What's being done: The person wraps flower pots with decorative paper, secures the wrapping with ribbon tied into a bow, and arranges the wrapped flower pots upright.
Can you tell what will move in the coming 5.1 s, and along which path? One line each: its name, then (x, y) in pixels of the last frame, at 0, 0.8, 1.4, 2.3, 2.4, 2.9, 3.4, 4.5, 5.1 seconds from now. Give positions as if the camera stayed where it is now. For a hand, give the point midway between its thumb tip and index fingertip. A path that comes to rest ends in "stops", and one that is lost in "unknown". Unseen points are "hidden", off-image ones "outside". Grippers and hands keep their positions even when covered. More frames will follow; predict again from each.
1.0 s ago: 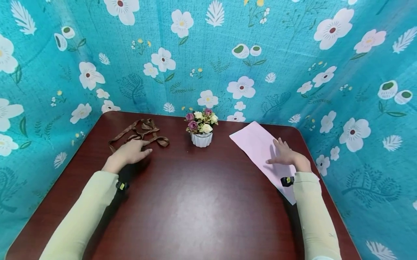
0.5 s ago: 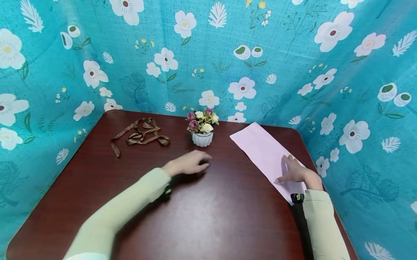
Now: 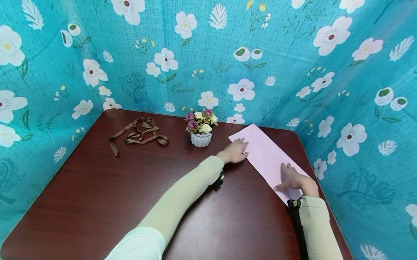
pink and light blue wrapping paper: (269, 160) (263, 164) (254, 167) (238, 175) (238, 175) (230, 180) (227, 182) (220, 185) (217, 186)
left hand: (252, 148) (251, 153) (242, 158) (229, 162) (229, 163) (226, 164) (220, 168) (215, 170) (206, 175)
right hand: (282, 176) (275, 180) (263, 186) (245, 197) (244, 198) (236, 203) (231, 214) (227, 217) (225, 215)

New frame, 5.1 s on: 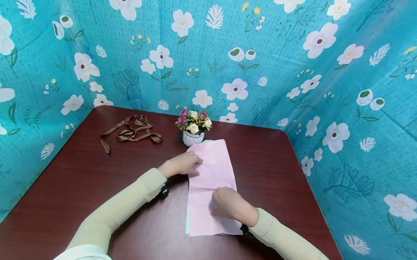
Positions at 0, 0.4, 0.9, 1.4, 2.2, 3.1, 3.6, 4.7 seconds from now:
pink and light blue wrapping paper: (212, 183) (212, 182) (210, 179) (209, 179) (211, 190) (211, 189) (213, 191) (210, 189)
left hand: (201, 172) (199, 171) (202, 170) (197, 169) (205, 165) (208, 172) (209, 185) (193, 187)
right hand: (220, 210) (218, 207) (216, 199) (215, 198) (204, 185) (225, 180) (239, 184) (251, 188)

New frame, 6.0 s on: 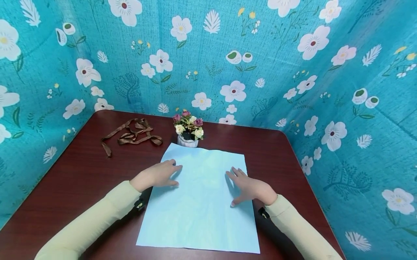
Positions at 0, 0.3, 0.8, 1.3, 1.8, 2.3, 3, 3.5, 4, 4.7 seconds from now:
pink and light blue wrapping paper: (202, 194) (202, 194) (202, 194) (202, 194) (203, 190) (205, 186) stops
white pot of artificial flowers: (188, 132) (188, 132) (188, 132) (188, 131) (192, 128) (194, 124) stops
left hand: (183, 177) (192, 168) (187, 150) (188, 142) (192, 137) (193, 131) (191, 158) (188, 167) unknown

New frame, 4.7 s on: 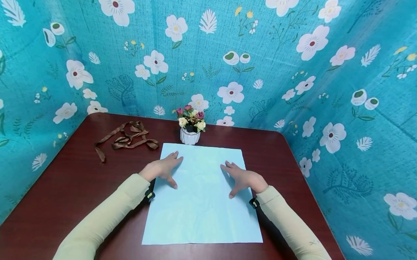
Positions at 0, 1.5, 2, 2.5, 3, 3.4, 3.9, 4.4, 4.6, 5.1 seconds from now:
white pot of artificial flowers: (190, 127) (190, 127) (190, 127) (190, 127) (189, 127) (190, 126) (190, 126) (198, 123) (205, 120) (211, 121)
left hand: (184, 172) (182, 185) (174, 203) (172, 214) (170, 217) (172, 220) (175, 220) (174, 219) (175, 219) (177, 217)
right hand: (228, 181) (222, 173) (214, 143) (200, 137) (195, 134) (194, 133) (195, 132) (204, 129) (210, 127) (216, 127)

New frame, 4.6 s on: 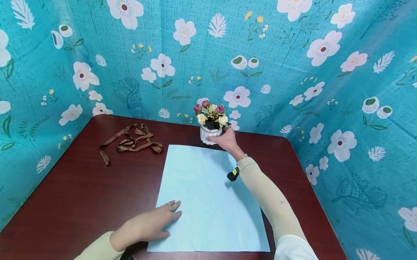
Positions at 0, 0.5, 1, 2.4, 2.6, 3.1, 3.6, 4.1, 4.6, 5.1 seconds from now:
pink and light blue wrapping paper: (208, 193) (208, 193) (206, 187) (209, 181) stops
white pot of artificial flowers: (211, 124) (217, 125) (213, 132) (191, 153) (188, 155) (186, 157) (187, 161) (186, 164) stops
left hand: (180, 226) (181, 223) (179, 216) (182, 207) stops
right hand: (216, 131) (222, 132) (218, 138) (199, 161) (197, 163) (195, 165) (198, 169) stops

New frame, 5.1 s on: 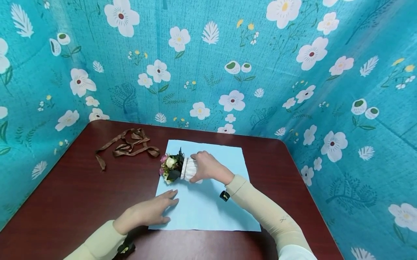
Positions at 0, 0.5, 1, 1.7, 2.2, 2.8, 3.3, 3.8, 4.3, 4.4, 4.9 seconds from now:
left hand: (178, 212) (178, 211) (178, 212) (179, 211) (180, 212) (183, 210) (224, 220) (250, 226) (251, 223) (251, 221) (257, 216)
right hand: (192, 171) (195, 171) (195, 171) (195, 168) (195, 162) (231, 156) (246, 164) (244, 165) (245, 163) (244, 161) (244, 153)

